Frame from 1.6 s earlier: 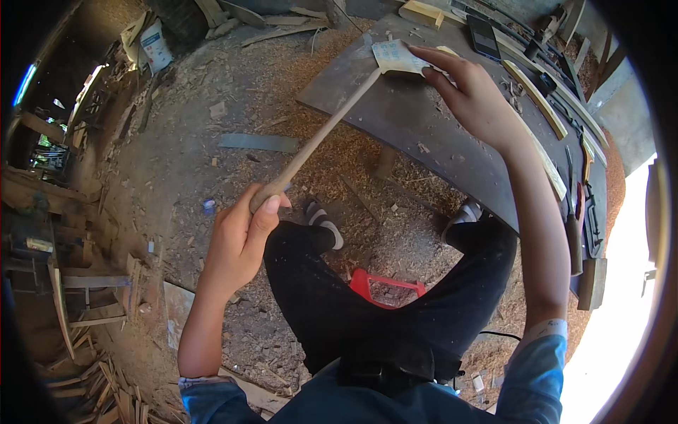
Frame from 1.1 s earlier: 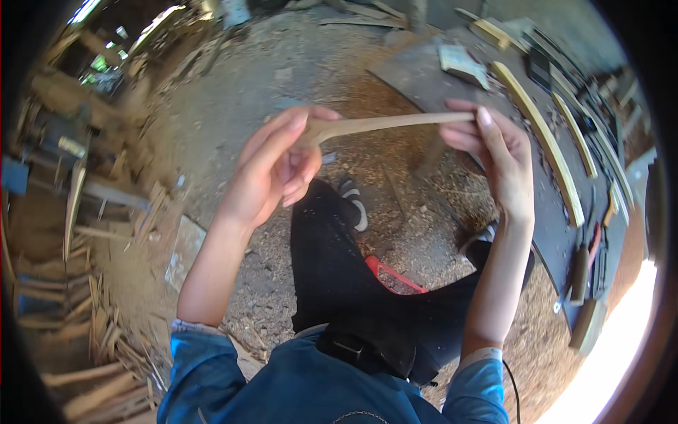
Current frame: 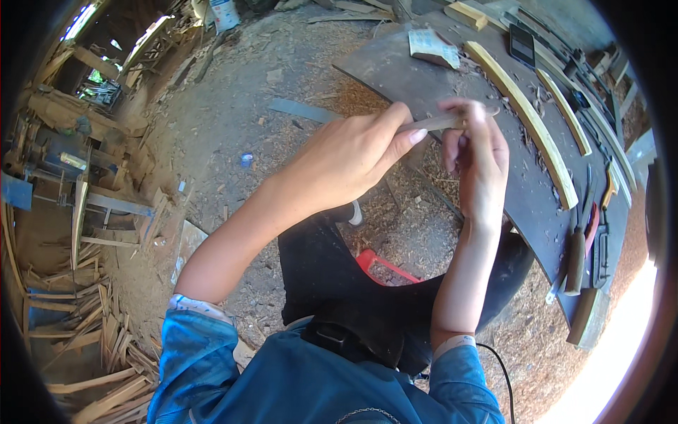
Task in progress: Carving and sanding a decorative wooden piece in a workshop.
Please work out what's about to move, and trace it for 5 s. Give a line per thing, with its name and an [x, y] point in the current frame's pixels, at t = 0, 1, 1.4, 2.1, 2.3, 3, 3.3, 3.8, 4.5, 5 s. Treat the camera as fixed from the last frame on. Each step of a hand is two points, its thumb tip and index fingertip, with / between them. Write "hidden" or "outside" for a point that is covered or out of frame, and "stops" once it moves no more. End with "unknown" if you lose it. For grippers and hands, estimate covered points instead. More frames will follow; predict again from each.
carved wooden hairpin: [429, 124] [464, 121] [475, 113] [497, 79] [493, 77] [484, 75] [458, 68] [417, 77] [409, 66] [425, 108]
left hand: [420, 136]/[399, 132] [375, 128]/[357, 122] [320, 68]/[328, 70] [286, 21]/[402, 17] [302, 24]/[448, 31] [345, 56]/[462, 68] [427, 121]/[428, 86] [465, 122]/[466, 107] [415, 90]/[430, 99] [400, 107]/[411, 90]
right hand: [479, 107]/[447, 103] [554, 128]/[521, 111] [565, 141]/[537, 114] [556, 140]/[535, 108] [552, 139]/[531, 108] [547, 136]/[523, 108] [535, 127]/[507, 98] [518, 120]/[478, 93] [463, 129]/[486, 87] [471, 142]/[472, 121]

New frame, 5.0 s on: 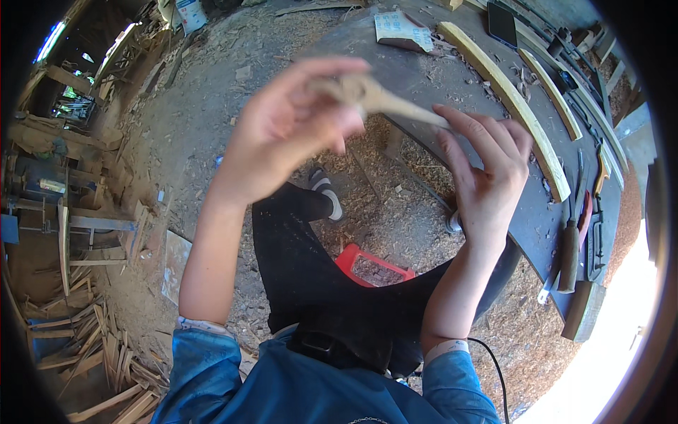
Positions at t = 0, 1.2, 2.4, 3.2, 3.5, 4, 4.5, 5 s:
carved wooden hairpin: [390, 104] [449, 53] [466, 57] [475, 61] [534, 87] [514, 81] [377, 104] [381, 88]
maroon sandpaper sheet with printed back: [403, 31] [403, 31] [403, 31] [403, 31] [404, 29] [395, 48] [358, 74] [369, 81]
left hand: [355, 109]/[370, 84] [318, 55]/[335, 98] [345, 48]/[353, 112] [391, 48]/[395, 66] [406, 45]/[391, 2] [360, 4]/[370, 18] [317, 53]/[313, 55] [353, 69]/[363, 55]
right hand: [447, 136]/[448, 113] [461, 107]/[442, 91] [464, 109]/[450, 85] [472, 107]/[461, 86] [521, 116]/[515, 98] [505, 121]/[502, 100] [405, 157]/[393, 105] [403, 140]/[386, 85]

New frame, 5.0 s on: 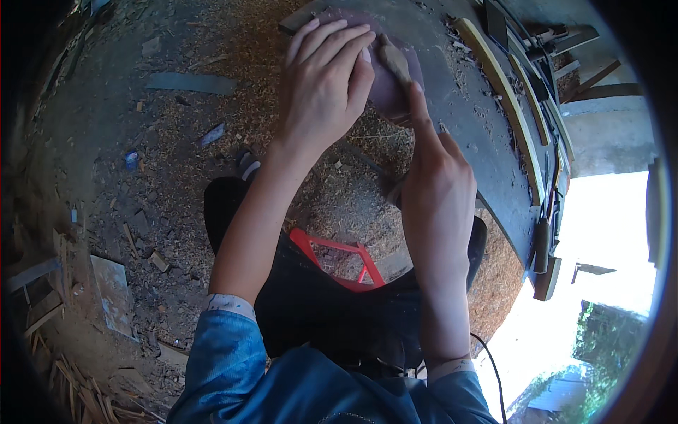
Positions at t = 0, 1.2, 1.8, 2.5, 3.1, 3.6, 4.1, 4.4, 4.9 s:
carved wooden hairpin: [409, 89] [418, 102] [443, 139] [418, 91] [421, 124] [417, 120] [420, 139] [422, 126] [429, 132]
maroon sandpaper sheet with printed back: [383, 72] [385, 72] [390, 73] [385, 67] [389, 72] [391, 73] [397, 77] stops
left hand: [369, 53]/[379, 36] [362, 52]/[365, 19] [364, 55]/[369, 22] [366, 55]/[370, 16] [363, 56]/[373, 21] [374, 58]/[380, 20] [374, 54]/[380, 23] [374, 54]/[382, 24] [382, 57]/[387, 23]
right hand: [428, 157]/[422, 89] [436, 182]/[425, 119] [461, 156]/[447, 121] [431, 154]/[421, 104] [422, 154]/[433, 105] [407, 159]/[429, 110] [414, 170]/[436, 119] [416, 163]/[431, 112] [422, 172]/[438, 125]

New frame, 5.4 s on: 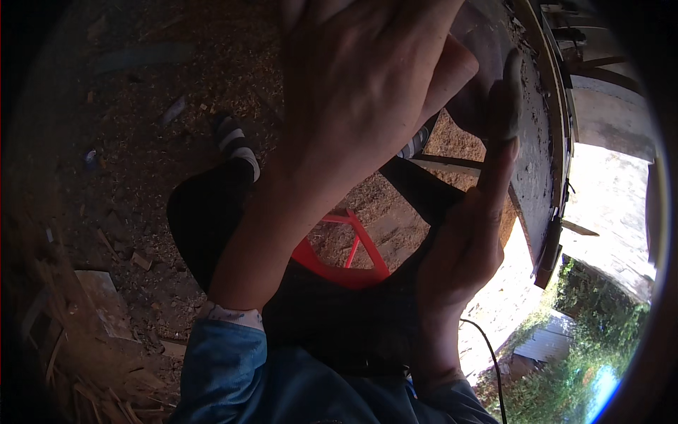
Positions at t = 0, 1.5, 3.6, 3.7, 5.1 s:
carved wooden hairpin: [496, 148] [494, 188] [509, 213] [508, 216] [474, 147]
maroon sandpaper sheet with printed back: [475, 58] [479, 78] [481, 78] [482, 75] [478, 67]
left hand: [470, 33]/outside [476, 49]/[485, 2] [462, 48]/[474, 6] [458, 45]/[475, 6] [449, 42]/[468, 6]
right hand: [475, 200]/[502, 140] [475, 223]/[499, 166] [526, 218]/[515, 170] [526, 218]/[512, 167] [459, 181]/[425, 185]

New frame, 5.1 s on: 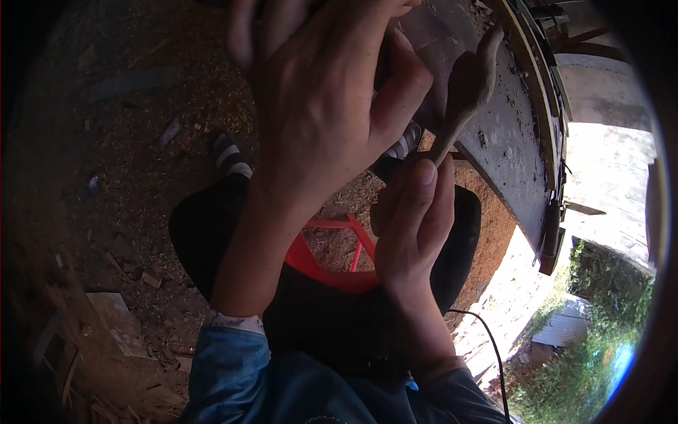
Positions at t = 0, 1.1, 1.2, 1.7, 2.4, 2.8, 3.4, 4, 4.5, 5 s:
carved wooden hairpin: [445, 140] [445, 184] [448, 145] [438, 145] [451, 151] [449, 195] [438, 175] [498, 211] [529, 194] [526, 191]
maroon sandpaper sheet with printed back: [429, 58] [432, 57] [429, 48] [426, 48] [431, 65] [433, 71] [422, 72] [417, 66] [407, 53] [404, 51]
left hand: [395, 40]/outside [407, 31]/outside [405, 22]/outside [408, 46]/[415, 3] [404, 42]/[407, 4] [420, 43]/[421, 9] [398, 42]/[401, 13] [398, 40]/[409, 10] [380, 45]/[394, 12] [379, 49]/[395, 16]
right hand: [430, 177]/[400, 185] [430, 194]/[406, 200] [427, 178]/[402, 185] [425, 183]/[401, 189] [434, 186]/[409, 188] [443, 196]/[414, 196] [434, 185]/[403, 186] [499, 220]/[476, 259] [517, 196]/[528, 267] [518, 220]/[524, 250]

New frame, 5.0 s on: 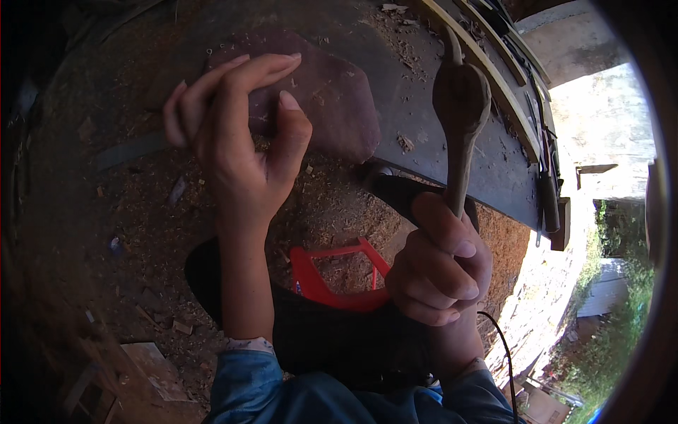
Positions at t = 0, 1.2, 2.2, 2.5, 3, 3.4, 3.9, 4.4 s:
carved wooden hairpin: [458, 180] [542, 260] [583, 258] [500, 229] [533, 148] [595, 162] [556, 177] [563, 204]
maroon sandpaper sheet with printed back: [312, 93] [433, 125] [462, 206] [485, 233] [497, 159] [494, 168] [488, 182] [511, 235]
left hand: [292, 100]/[294, 68] [433, 154]/[434, 125] [549, 151]/[466, 100] [548, 195]/[499, 180] [354, 221]/[346, 184] [295, 255]/[284, 178] [485, 304]/[499, 283] [543, 250]/[534, 204]
right hand: [457, 211]/[470, 240] [548, 271]/[535, 264] [571, 242]/[576, 231] [487, 252]/[468, 236] [536, 170]/[537, 144] [627, 148]/[617, 119] [553, 197]/[538, 174] [567, 208]/[533, 207]

